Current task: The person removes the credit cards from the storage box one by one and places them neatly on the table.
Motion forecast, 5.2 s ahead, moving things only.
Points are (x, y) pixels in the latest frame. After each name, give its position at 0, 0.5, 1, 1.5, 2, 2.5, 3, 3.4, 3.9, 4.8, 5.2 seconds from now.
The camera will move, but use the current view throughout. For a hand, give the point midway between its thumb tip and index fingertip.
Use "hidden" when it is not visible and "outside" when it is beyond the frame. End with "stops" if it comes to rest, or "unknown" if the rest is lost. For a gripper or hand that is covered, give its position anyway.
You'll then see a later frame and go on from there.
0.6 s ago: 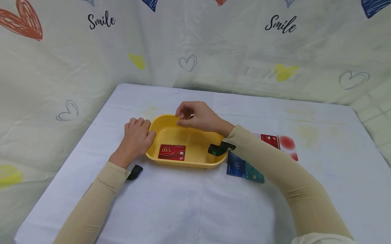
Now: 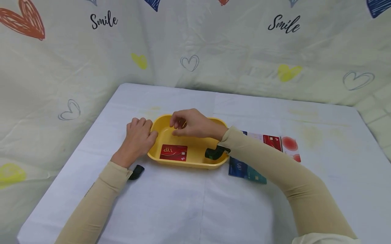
red VIP credit card: (173, 152) (173, 152) (173, 152) (173, 152) (173, 152) (173, 152) (174, 153) (174, 153) (176, 153) (181, 152) (183, 151)
right hand: (177, 131) (176, 138) (176, 144) (177, 148) (179, 148) (179, 150) (180, 150) (180, 150) (182, 149) (184, 148) (186, 147)

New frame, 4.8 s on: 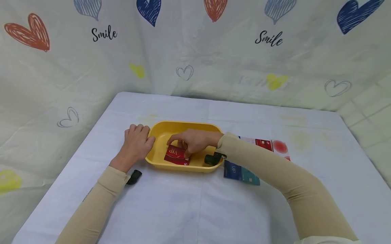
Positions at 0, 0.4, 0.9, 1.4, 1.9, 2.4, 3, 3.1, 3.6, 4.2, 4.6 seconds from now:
red VIP credit card: (177, 155) (180, 155) (182, 154) (185, 149) (189, 143) (194, 139) (203, 135) (205, 135) (210, 134) (213, 133) (217, 133)
right hand: (180, 151) (182, 150) (185, 147) (188, 142) (194, 136) (199, 132) (209, 128) (210, 128) (216, 126) (219, 126) (223, 126)

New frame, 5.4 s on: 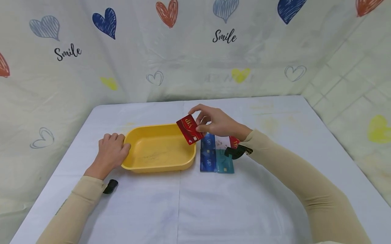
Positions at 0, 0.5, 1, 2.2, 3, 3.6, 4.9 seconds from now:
red VIP credit card: (190, 129) (196, 131) (204, 129) (220, 135) (227, 141) (230, 144) (238, 149)
right hand: (197, 122) (204, 123) (213, 122) (229, 128) (236, 135) (239, 138) (248, 143)

